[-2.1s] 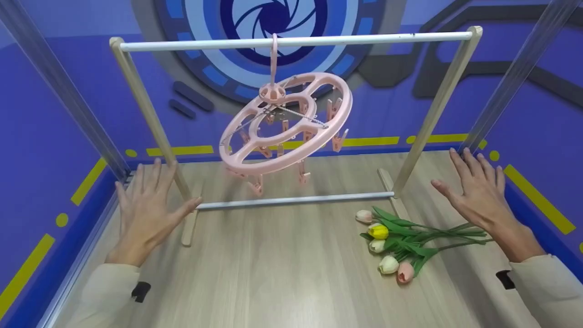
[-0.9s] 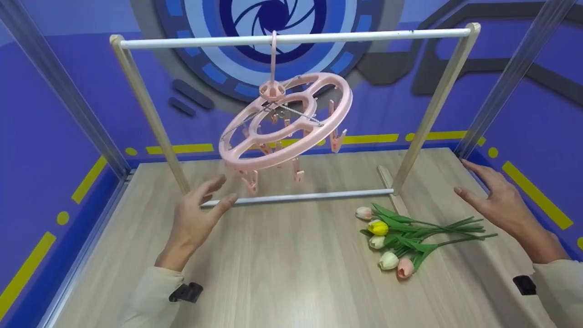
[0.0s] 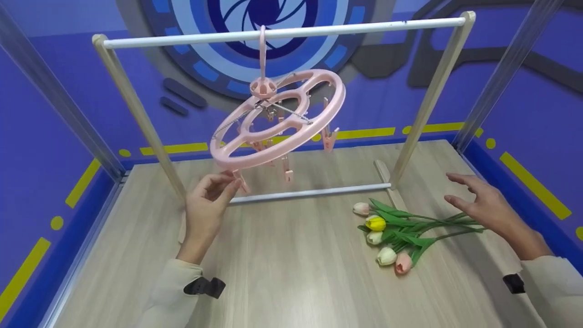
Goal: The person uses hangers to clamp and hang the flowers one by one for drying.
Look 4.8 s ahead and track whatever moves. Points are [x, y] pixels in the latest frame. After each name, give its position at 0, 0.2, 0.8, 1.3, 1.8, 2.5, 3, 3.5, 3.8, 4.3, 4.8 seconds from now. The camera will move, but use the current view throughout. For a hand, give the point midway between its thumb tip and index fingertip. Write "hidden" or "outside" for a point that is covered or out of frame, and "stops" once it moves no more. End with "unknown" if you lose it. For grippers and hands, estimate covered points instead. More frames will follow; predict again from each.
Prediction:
pale pink tulip: [410, 215] [410, 215] [410, 215] [411, 216] [415, 208] [393, 199] [372, 200] [358, 198] [349, 198] [332, 199] [319, 200]
left hand: [241, 185] [240, 184] [241, 187] [242, 188] [241, 188] [250, 192] [260, 192] [267, 194] [272, 195] [278, 197] [286, 199]
right hand: [447, 190] [442, 202] [432, 216] [431, 222] [432, 215] [412, 204] [394, 205] [375, 200] [365, 199] [349, 202] [334, 204]

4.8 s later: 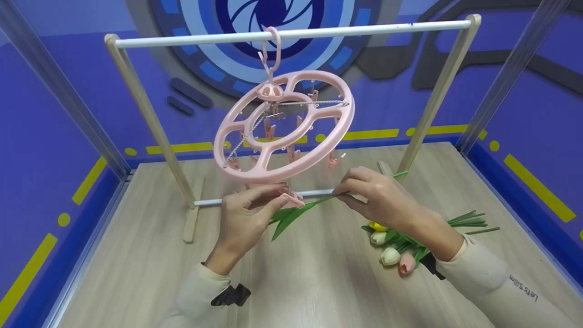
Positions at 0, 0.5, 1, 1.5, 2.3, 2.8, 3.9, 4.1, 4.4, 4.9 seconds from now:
pale pink tulip: [324, 199] [314, 198] [313, 198] [313, 201] [328, 199] [332, 198] [339, 196] [342, 195] [345, 193] [344, 188]
left hand: [292, 197] [294, 198] [296, 197] [287, 195] [250, 198] [265, 198] [264, 198] [261, 195] [262, 198] [265, 203]
right hand: [339, 203] [327, 203] [325, 204] [327, 206] [345, 202] [348, 202] [354, 200] [357, 199] [360, 196] [377, 189]

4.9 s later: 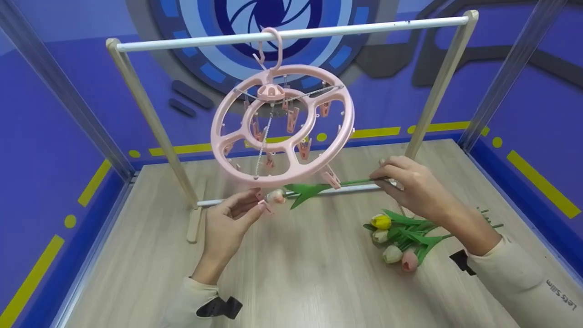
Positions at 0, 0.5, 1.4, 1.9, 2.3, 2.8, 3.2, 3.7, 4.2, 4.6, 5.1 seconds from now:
pale pink tulip: [342, 185] [341, 183] [342, 169] stops
yellow tulip: [423, 223] [423, 223] [423, 223] [423, 223] [423, 223] [427, 221] [433, 213] [425, 201] [405, 211] [390, 220] [369, 219]
left hand: [266, 202] [268, 203] [273, 204] [274, 204] [275, 204] [273, 204] [274, 204] [276, 204] [278, 204] [281, 205] [289, 205]
right hand: [377, 187] [405, 177] [424, 193] [433, 212] [436, 223] [439, 225] [442, 217] [431, 208] [411, 215] [397, 224] [374, 223]

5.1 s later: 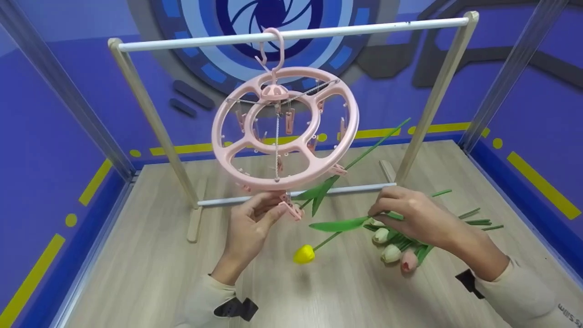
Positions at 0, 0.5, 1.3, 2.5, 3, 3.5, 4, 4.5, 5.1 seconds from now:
yellow tulip: [370, 219] [350, 215] [332, 215] [321, 217] [322, 217] [325, 213] [331, 210] [337, 207] [342, 201]
left hand: [290, 204] [295, 203] [306, 205] [309, 204] [290, 201] [263, 202] [268, 196] [271, 195] [265, 197]
right hand: [374, 223] [359, 218] [339, 219] [327, 221] [330, 219] [337, 214] [344, 211] [346, 210] [352, 204]

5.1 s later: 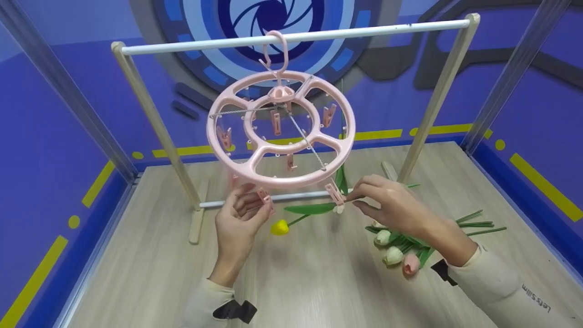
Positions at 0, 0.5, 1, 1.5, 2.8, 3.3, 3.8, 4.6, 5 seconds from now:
yellow tulip: [343, 203] [334, 195] [339, 190] [335, 178] stops
white tulip: [401, 230] [401, 230] [401, 230] [401, 230] [401, 230] [433, 219] [434, 210] [427, 193] [412, 210]
left hand: [267, 199] [270, 205] [276, 207] [281, 208] [282, 209] [281, 208] [280, 207] [283, 205] [285, 206]
right hand: [354, 206] [371, 197] [398, 185] [420, 185] [438, 220] [439, 229] [445, 221] [422, 214] [409, 223]

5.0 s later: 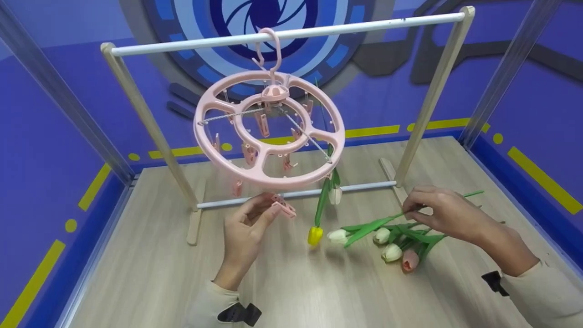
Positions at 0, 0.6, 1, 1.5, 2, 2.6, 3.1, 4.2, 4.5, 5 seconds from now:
white tulip: [401, 215] [372, 219] [352, 219] [330, 220] [320, 218] [316, 217] [316, 217] [326, 213] [328, 210] [333, 204]
left hand: [282, 205] [292, 206] [296, 206] [302, 206] [307, 206] [306, 206] [296, 202] [267, 193] [266, 194] [268, 198]
right hand: [407, 219] [381, 222] [364, 221] [344, 222] [332, 220] [329, 218] [329, 217] [339, 216] [340, 216] [354, 210]

